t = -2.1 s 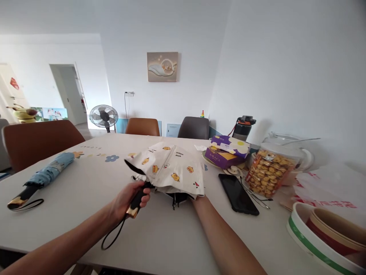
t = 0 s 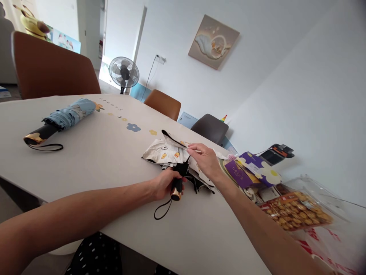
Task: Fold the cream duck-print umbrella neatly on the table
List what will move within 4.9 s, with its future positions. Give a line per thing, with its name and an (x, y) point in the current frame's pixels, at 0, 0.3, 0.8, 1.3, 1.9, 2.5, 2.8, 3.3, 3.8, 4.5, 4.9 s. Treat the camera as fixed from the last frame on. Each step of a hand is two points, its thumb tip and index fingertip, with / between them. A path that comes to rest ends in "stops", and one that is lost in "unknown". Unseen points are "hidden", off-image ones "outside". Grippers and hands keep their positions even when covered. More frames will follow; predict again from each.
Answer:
cream duck-print umbrella: (180, 161) (179, 161) (175, 158) (178, 158) (180, 157) (170, 156) (178, 161) (180, 155) (178, 143) (180, 159) (177, 158)
left hand: (182, 178)/(180, 171) (182, 176)/(180, 172) (185, 179)/(181, 172) (186, 181)/(183, 173) (184, 180)/(183, 174) (184, 181)/(183, 177) (185, 179)/(184, 174) (188, 185)/(187, 166) (184, 164)/(182, 161) (181, 173)/(180, 173) (181, 176)/(182, 175)
right hand: (190, 149)/(187, 151) (197, 139)/(194, 142) (181, 164)/(177, 164) (185, 132)/(182, 135) (192, 130)/(188, 134) (173, 166)/(168, 164) (175, 145)/(171, 147) (189, 124)/(185, 127) (194, 124)/(194, 116) (221, 144)/(220, 141) (182, 164)/(179, 151)

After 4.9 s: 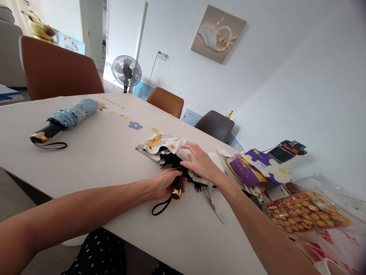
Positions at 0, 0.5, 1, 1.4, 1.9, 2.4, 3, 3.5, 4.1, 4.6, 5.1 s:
left hand: (182, 173)/(183, 173) (182, 175)/(184, 173) (182, 165)/(183, 175) (180, 173)/(182, 174) (180, 174)/(181, 174) (184, 179)/(184, 176) (183, 177)/(183, 176) (180, 172)/(184, 178) (182, 173)/(182, 173) (183, 166)/(183, 172) unknown
right hand: (183, 161)/(180, 148) (183, 161)/(176, 157) (215, 163)/(211, 162) (205, 172)/(201, 163) (203, 122)/(197, 117) (183, 157)/(185, 158) (176, 123)/(172, 117) (191, 174)/(184, 168) (198, 157)/(193, 154) (190, 172)/(182, 164) (218, 176)/(220, 169)

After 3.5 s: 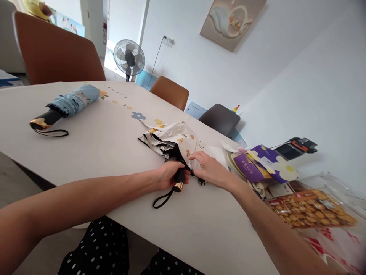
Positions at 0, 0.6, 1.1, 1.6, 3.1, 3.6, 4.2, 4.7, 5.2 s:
left hand: (184, 165)/(188, 171) (186, 166)/(186, 166) (188, 158)/(188, 165) unknown
right hand: (195, 168)/(188, 161) (205, 150)/(200, 147) (195, 165)/(187, 157) (224, 170)/(226, 163) (197, 136)/(195, 130) (194, 161)/(191, 157) (189, 163)/(182, 160) (199, 154)/(193, 148) (188, 119)/(188, 125)

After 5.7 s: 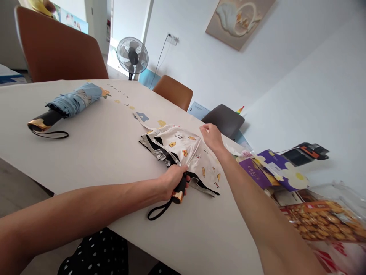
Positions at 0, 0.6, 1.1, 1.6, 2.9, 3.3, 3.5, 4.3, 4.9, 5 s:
cream duck-print umbrella: (184, 155) (185, 156) (186, 157) (182, 155) (179, 154) (185, 159) (189, 166) (189, 157) (199, 167) (206, 170)
left hand: (187, 166)/(188, 175) (187, 168)/(188, 175) (188, 168)/(187, 174) (188, 166)/(188, 174) (190, 172)/(186, 178) (193, 180)/(191, 186) (198, 191)/(196, 199) (193, 166)/(194, 171) (195, 176)/(197, 181) (195, 177)/(196, 182)
right hand: (201, 128)/(201, 129) (215, 181)/(221, 193) (234, 155)/(234, 154) (203, 118)/(205, 123) (182, 119)/(182, 121) (199, 129)/(200, 131) (191, 134)/(194, 138) (230, 155)/(229, 155) (237, 178)/(230, 175) (241, 179)/(240, 175)

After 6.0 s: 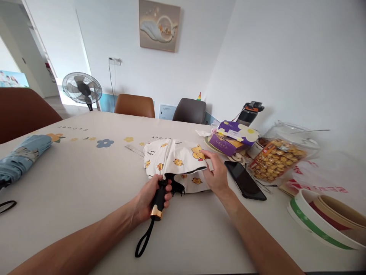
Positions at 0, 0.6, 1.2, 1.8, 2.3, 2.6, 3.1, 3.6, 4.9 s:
cream duck-print umbrella: (170, 164) (170, 165) (164, 167) (166, 167) (165, 167) (167, 164) (169, 165) (167, 165) (160, 164)
left hand: (165, 177)/(168, 181) (165, 177)/(169, 181) (164, 178)/(168, 184) (162, 178)/(166, 186) (162, 178)/(167, 184) (163, 180)/(167, 186) (171, 174)/(171, 188) (173, 178)/(166, 190) (160, 169)/(163, 173)
right hand: (201, 163)/(198, 152) (199, 166)/(193, 158) (151, 135)/(149, 131) (172, 189)/(176, 183) (178, 180)/(173, 179) (169, 179)/(165, 177) (178, 181)/(170, 175) (179, 179)/(175, 167) (195, 170)/(196, 159)

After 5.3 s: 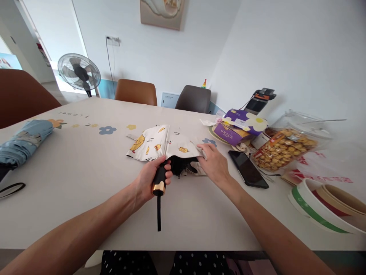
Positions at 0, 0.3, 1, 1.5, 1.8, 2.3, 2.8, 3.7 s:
cream duck-print umbrella: (167, 150) (171, 147) (161, 150) (159, 149) (158, 149) (159, 149) (159, 149) (174, 159)
left hand: (167, 157)/(169, 161) (168, 157)/(171, 163) (165, 160)/(168, 162) (165, 159)/(168, 162) (166, 159)/(169, 163) (171, 158)/(173, 166) (172, 156)/(172, 169) (179, 171)/(178, 180)
right hand: (201, 154)/(197, 147) (182, 115)/(179, 117) (171, 150)/(176, 149) (172, 140)/(178, 148) (167, 142)/(172, 147) (165, 153)/(173, 160) (163, 149)/(167, 154) (164, 138)/(163, 139)

